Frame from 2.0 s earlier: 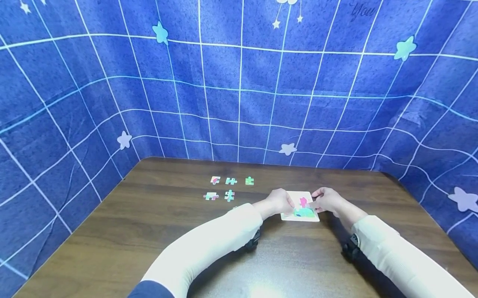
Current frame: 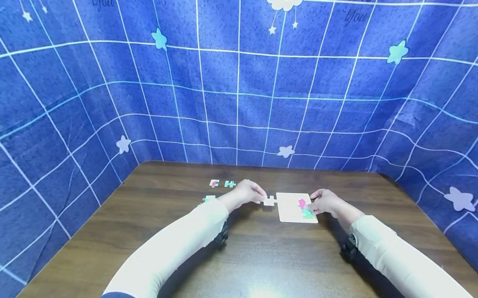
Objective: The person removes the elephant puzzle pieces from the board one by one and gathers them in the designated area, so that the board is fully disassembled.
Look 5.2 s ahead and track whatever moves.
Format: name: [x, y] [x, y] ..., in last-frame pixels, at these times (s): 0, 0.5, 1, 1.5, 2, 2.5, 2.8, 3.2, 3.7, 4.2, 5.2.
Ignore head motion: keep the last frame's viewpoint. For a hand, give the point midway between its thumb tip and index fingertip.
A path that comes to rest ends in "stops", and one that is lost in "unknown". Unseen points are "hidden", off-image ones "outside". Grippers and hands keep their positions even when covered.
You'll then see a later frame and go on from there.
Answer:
teal and blue puzzle piece: [270, 200] [255, 189] [250, 195] [249, 198] stops
left hand: [260, 197] [245, 187] [240, 193] [238, 196] [238, 197] [238, 196] [238, 195] [245, 191] [257, 189] [270, 192] [284, 198]

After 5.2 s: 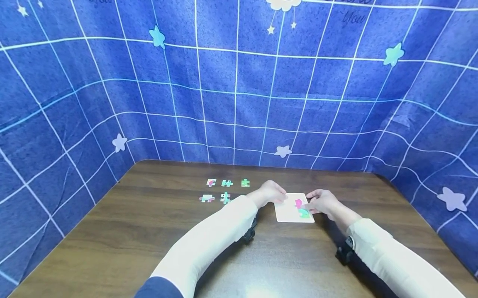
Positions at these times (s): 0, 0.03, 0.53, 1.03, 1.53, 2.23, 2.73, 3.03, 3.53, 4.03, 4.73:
pink and white corner puzzle piece: [300, 199] [300, 199] [300, 199] [300, 199] [300, 199] [301, 200] [301, 200] [301, 200] [301, 199] [294, 194] [283, 187]

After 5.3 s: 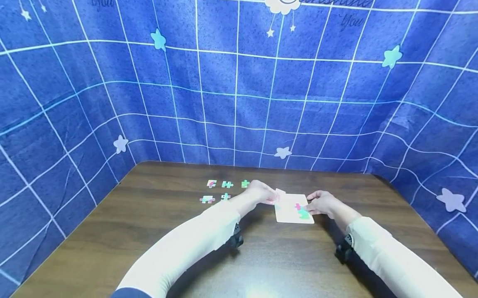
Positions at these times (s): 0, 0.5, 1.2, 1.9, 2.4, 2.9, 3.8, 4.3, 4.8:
pink and white corner puzzle piece: [279, 195] [269, 199] [244, 212] [213, 216] [202, 215] [202, 218] stops
left hand: [272, 197] [264, 202] [238, 215] [206, 218] [194, 218] [193, 219] [192, 221] [194, 218] [201, 214]

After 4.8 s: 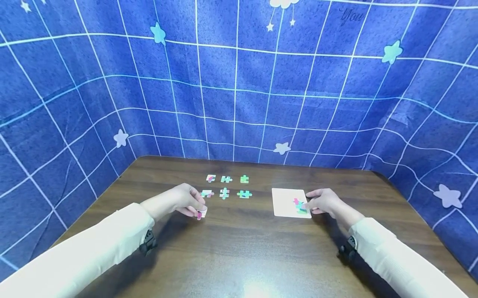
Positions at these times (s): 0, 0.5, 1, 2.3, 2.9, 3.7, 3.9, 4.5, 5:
pink and pale blue puzzle piece: [299, 202] [299, 202] [299, 202] [299, 202] [297, 201] [298, 197] [298, 196] [296, 196] [288, 196]
left hand: [200, 208] [222, 193] [241, 189] [277, 193] [288, 201] [291, 199] [290, 199] [287, 194] [282, 194]

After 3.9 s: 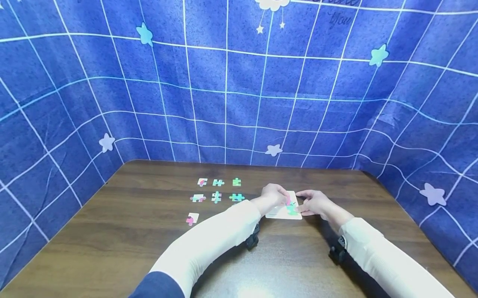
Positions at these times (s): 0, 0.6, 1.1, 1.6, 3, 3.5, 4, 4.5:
pink and pale blue puzzle piece: [291, 198] [288, 198] [281, 198] [270, 200] [220, 217] [214, 218] stops
left hand: [282, 201] [279, 196] [274, 197] [262, 198] [212, 214] [205, 216] [200, 214] [208, 209]

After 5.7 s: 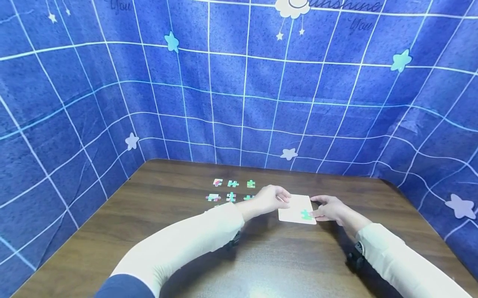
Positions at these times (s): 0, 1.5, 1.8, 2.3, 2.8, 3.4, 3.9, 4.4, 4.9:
mint green corner puzzle piece: [306, 215] [306, 215] [307, 214] [307, 215] [304, 215] [289, 213] [270, 214] [256, 220] [250, 221]
left hand: [284, 202] [296, 215] [296, 214] [299, 212] [296, 211] [282, 209] [263, 212] [248, 219] [241, 218]

